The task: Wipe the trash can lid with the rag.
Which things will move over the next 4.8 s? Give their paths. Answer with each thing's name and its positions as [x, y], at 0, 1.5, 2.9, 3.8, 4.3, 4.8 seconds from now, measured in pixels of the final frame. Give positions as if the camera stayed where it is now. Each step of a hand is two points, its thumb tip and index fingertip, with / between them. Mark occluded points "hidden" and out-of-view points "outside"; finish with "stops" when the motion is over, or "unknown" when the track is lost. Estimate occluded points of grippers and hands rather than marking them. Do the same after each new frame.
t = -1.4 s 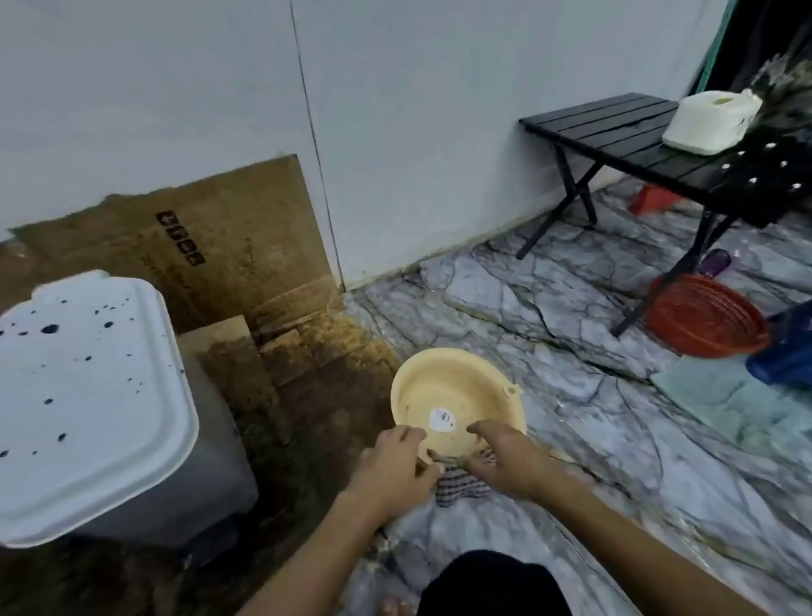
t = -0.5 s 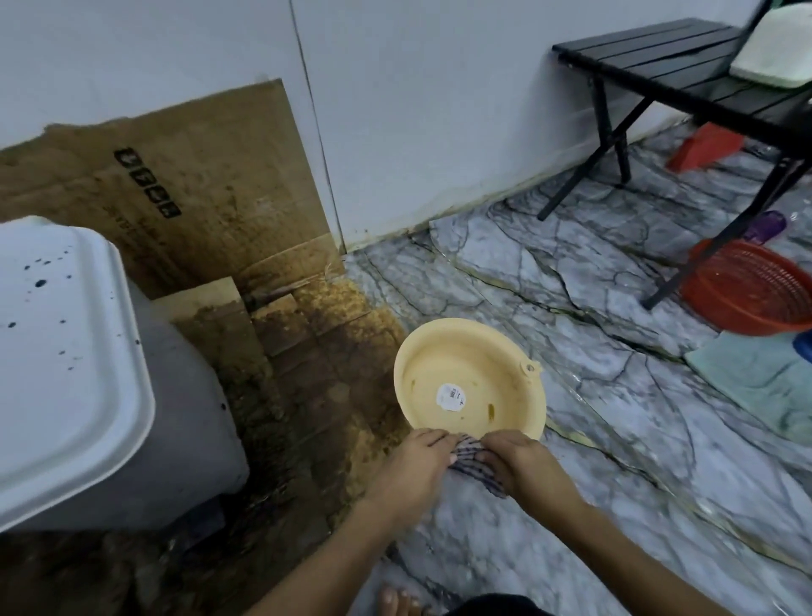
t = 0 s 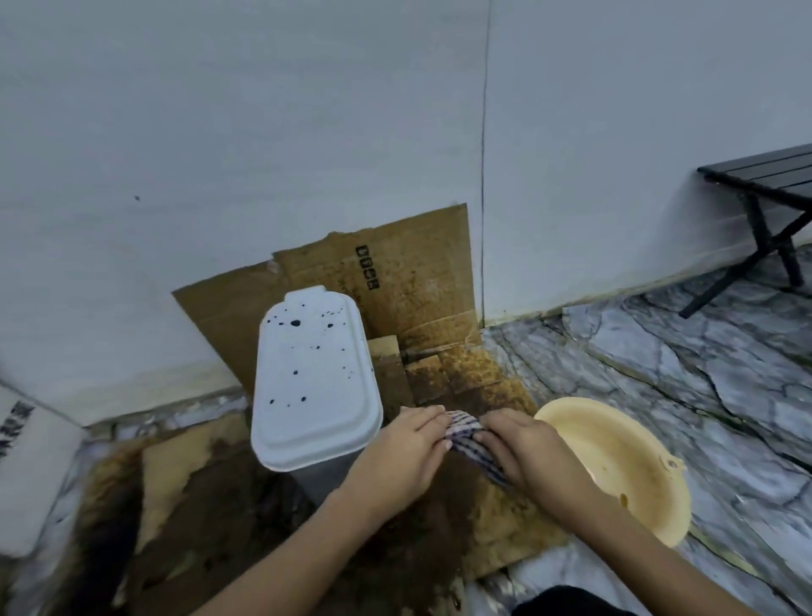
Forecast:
blue checked rag: [472, 442] [298, 388] [303, 394] [292, 385] [299, 377] [299, 379]
grey pedal trash can with white lid: [317, 394] [342, 406] [344, 401] stops
left hand: [450, 433]/[453, 402] [314, 448]/[238, 378] [315, 445]/[249, 378] stops
right hand: [477, 432]/[475, 427] [285, 355]/[290, 347] [290, 341]/[292, 349] [276, 351]/[278, 344] [300, 352]/[303, 352] [284, 344]/[277, 333]

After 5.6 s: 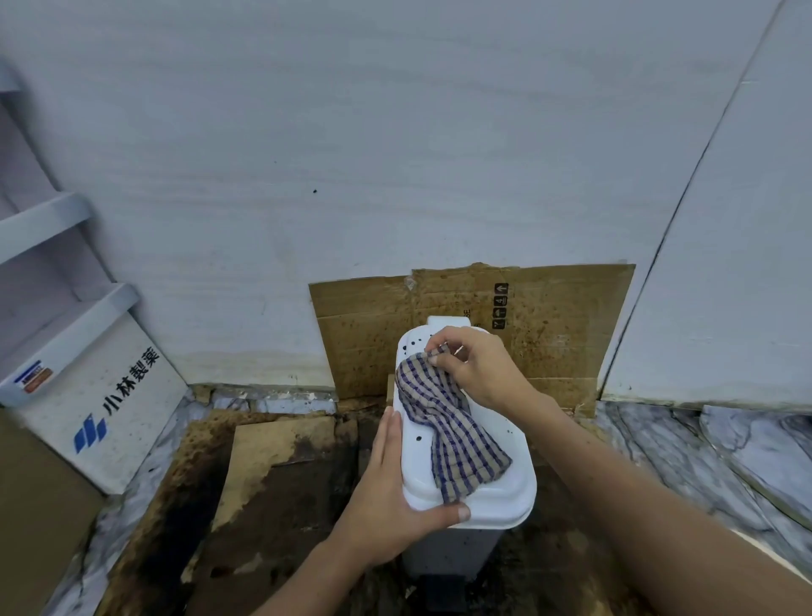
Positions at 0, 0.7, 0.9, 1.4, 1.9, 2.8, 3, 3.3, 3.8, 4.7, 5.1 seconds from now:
blue checked rag: [452, 425] [455, 428] [446, 430] [452, 391] [454, 366] [412, 374] [410, 373] [410, 363] [423, 416] [491, 415] [488, 407]
right hand: [434, 355]/[431, 356] [456, 374]/[456, 353] [427, 404]/[434, 371] [451, 380]/[449, 351] [445, 360]/[459, 337] [401, 356]/[399, 361] [400, 347]/[405, 367] [403, 330]/[417, 351] [415, 401]/[405, 376] [486, 404]/[501, 368] [481, 395]/[495, 364]

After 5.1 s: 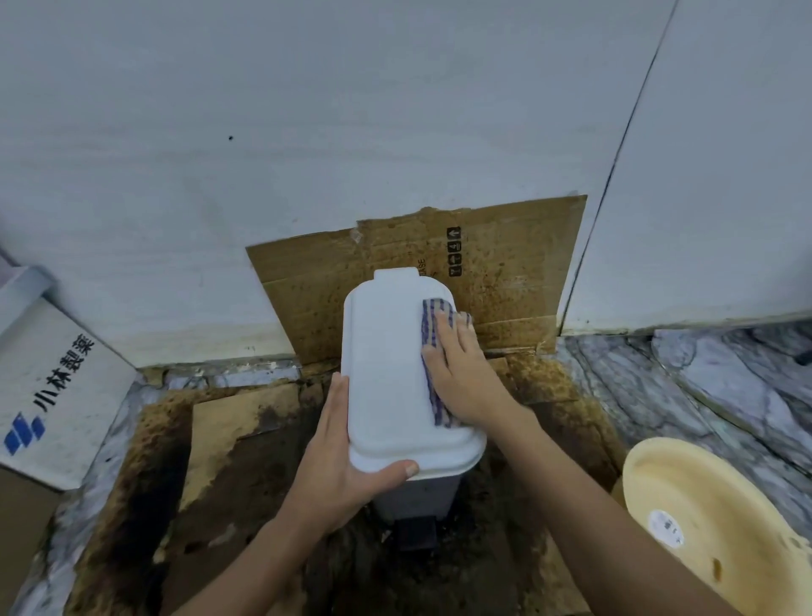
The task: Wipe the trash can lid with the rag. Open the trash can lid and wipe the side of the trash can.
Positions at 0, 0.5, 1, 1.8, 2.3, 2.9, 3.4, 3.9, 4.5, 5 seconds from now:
blue checked rag: [438, 356] [428, 367] [433, 365] [473, 466] [473, 478] [332, 414] [328, 366] [326, 337] [306, 389] [298, 394]
grey pedal trash can with white lid: [409, 396] [406, 398] [407, 398] [418, 399] [405, 408] [339, 409] [319, 406] stops
left hand: [419, 460]/[351, 364] [416, 462]/[345, 366] [414, 457]/[353, 367] [460, 430]/[422, 344] [452, 460]/[421, 376] [317, 442]/[261, 364] [279, 454]/[239, 370] [285, 454]/[252, 368] [270, 461]/[236, 373] [284, 456]/[246, 370]
right hand: [429, 344]/[444, 311] [413, 362]/[417, 325] [419, 356]/[425, 320] [498, 441]/[483, 412] [488, 457]/[465, 446] [334, 438]/[324, 406] [316, 385]/[319, 354] [318, 342]/[320, 317] [302, 418]/[296, 379] [304, 374]/[300, 351]

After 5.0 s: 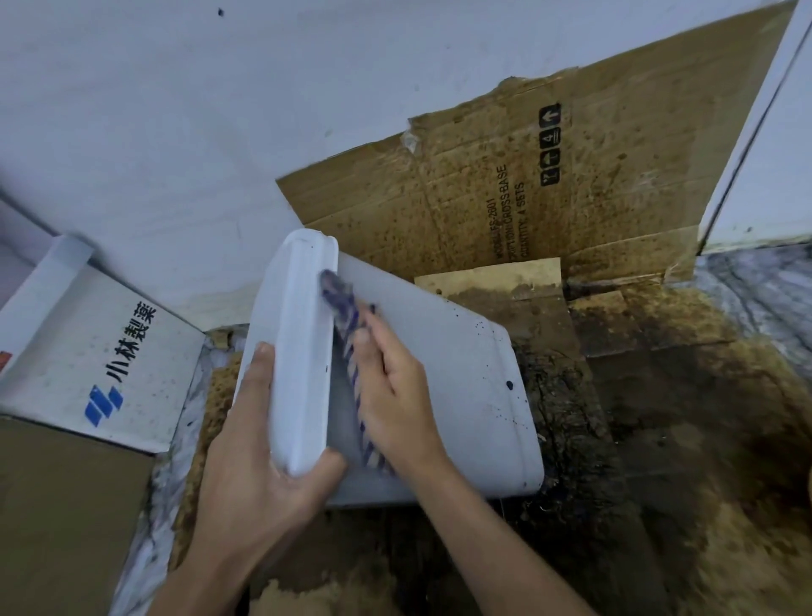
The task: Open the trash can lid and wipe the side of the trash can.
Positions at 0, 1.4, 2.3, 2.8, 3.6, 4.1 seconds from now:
blue checked rag: [354, 362] [412, 324] [463, 328] [450, 369] [515, 437] [486, 430]
grey pedal trash can with white lid: [381, 378] [390, 373] [396, 372] [402, 379] [392, 387] [389, 389]
left hand: [339, 460]/[279, 336] [367, 454]/[300, 323] [351, 460]/[289, 335] [365, 451]/[291, 339] [329, 461]/[264, 355] [317, 461]/[257, 360]
right hand: [359, 336]/[351, 304] [401, 323]/[409, 283] [453, 306]/[445, 281] [428, 385]/[436, 342] [505, 433]/[514, 397] [475, 434]/[476, 395]

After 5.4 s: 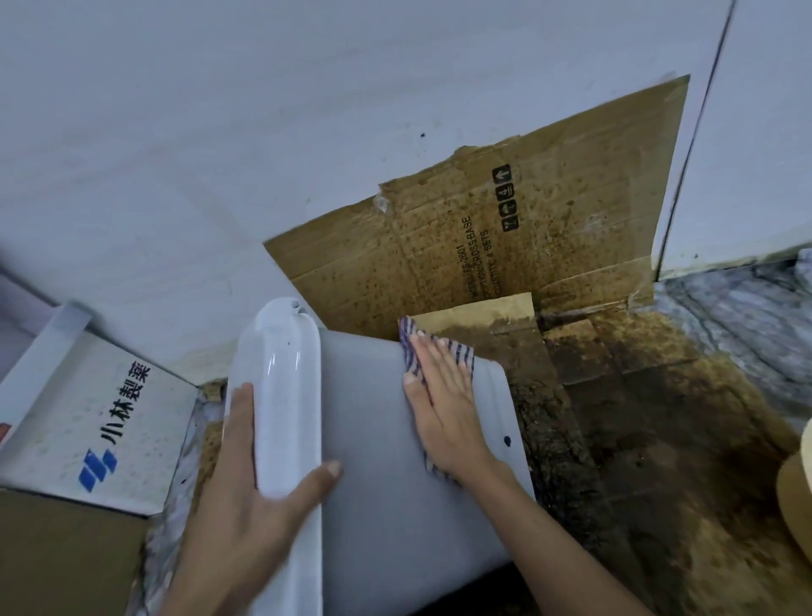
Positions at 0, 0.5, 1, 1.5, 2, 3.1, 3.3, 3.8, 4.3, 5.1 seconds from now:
blue checked rag: [434, 375] [476, 399] [487, 411] [504, 421] [482, 413] [502, 392] [422, 421] [516, 412] [553, 403] [418, 412]
grey pedal trash can with white lid: [374, 457] [409, 486] [408, 491] [418, 491] [429, 477] [428, 493] [414, 483] [415, 481] [407, 494] [399, 507]
left hand: [340, 470]/[246, 375] [388, 576]/[297, 412] [369, 372]/[300, 310] [378, 389]/[315, 306] [412, 435]/[360, 315] [370, 473]/[324, 357] [351, 464]/[322, 351] [353, 458]/[325, 349] [334, 468]/[305, 360] [353, 458]/[321, 356]
right hand: [413, 372]/[412, 334] [476, 375]/[450, 361] [487, 399]/[464, 372] [514, 414]/[485, 379] [495, 413]/[470, 366] [462, 358]/[441, 329] [392, 428]/[369, 371] [495, 401]/[475, 360] [517, 362]/[503, 337] [374, 388]/[356, 341]

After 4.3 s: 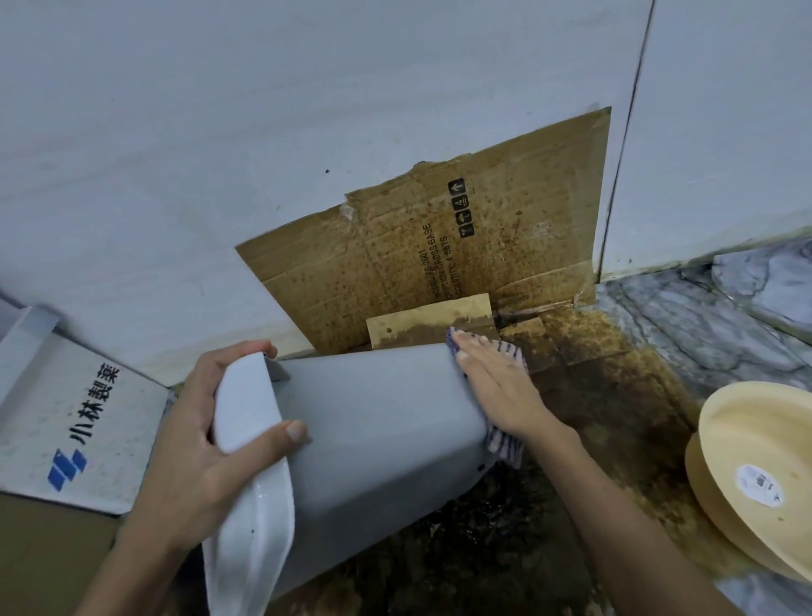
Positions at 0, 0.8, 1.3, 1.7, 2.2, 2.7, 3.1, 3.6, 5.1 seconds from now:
blue checked rag: [495, 387] [373, 394] [448, 386] [455, 442] [455, 448] [460, 463] [460, 451] [477, 468] [451, 484]
grey pedal trash can with white lid: [358, 455] [350, 464] [343, 468] [372, 482] [379, 493] [379, 518] [383, 500] [380, 524] [384, 483]
left hand: [296, 433]/[273, 349] [312, 424]/[287, 345] [288, 447]/[267, 361] [269, 440]/[278, 354] [292, 393]/[301, 389] [294, 434]/[283, 421] [309, 411]/[315, 399] [273, 417]/[271, 441] [358, 476]/[294, 371]
right hand: [464, 353]/[454, 331] [334, 374]/[320, 334] [406, 356]/[391, 339] [409, 394]/[403, 384] [420, 411]/[414, 395] [430, 427]/[418, 410] [449, 413]/[431, 405] [461, 426]/[446, 431] [470, 438]/[447, 463]

